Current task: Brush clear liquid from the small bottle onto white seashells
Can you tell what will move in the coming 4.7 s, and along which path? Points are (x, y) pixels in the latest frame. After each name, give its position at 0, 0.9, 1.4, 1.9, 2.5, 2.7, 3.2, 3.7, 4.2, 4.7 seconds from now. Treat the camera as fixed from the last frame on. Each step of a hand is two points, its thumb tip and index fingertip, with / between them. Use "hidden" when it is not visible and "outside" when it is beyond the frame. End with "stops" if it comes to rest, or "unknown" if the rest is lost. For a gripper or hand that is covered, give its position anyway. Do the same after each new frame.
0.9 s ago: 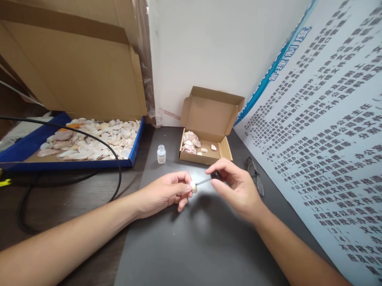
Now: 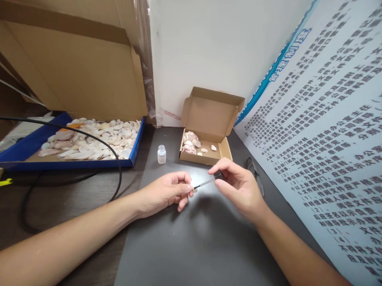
small white seashell: (193, 189) (193, 186) (192, 183) (192, 184) (191, 183) (192, 183) (191, 184) (202, 151) stops
black bottle cap with brush: (213, 179) (211, 178) (207, 183) (209, 180) (209, 178) (210, 176) (210, 177) (210, 174) (208, 176) (206, 174)
left hand: (199, 188)/(190, 190) (198, 188)/(189, 189) (196, 183)/(188, 186) (197, 184)/(188, 187) (196, 184)/(189, 186) (197, 184)/(190, 187) (195, 182)/(191, 184) (200, 153)/(200, 156) (206, 156)/(198, 154) (205, 132)/(205, 136)
right hand: (213, 180)/(209, 176) (212, 182)/(208, 177) (210, 187)/(205, 182) (209, 184)/(205, 179) (210, 182)/(206, 178) (210, 180)/(207, 176) (212, 179)/(208, 176) (214, 173)/(209, 171) (211, 174)/(207, 173) (209, 173)/(207, 169)

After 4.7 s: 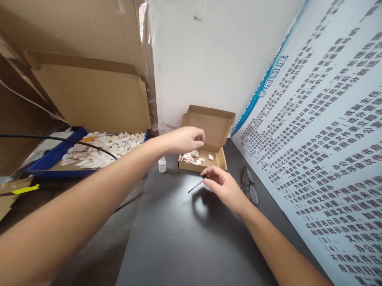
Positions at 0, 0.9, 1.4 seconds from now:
black bottle cap with brush: (201, 182) (172, 149) (165, 151)
left hand: (199, 145)/(200, 148) (145, 191)/(134, 204) (141, 193)/(134, 206)
right hand: (203, 180)/(202, 177) (172, 151)/(170, 146) (164, 154)/(161, 149)

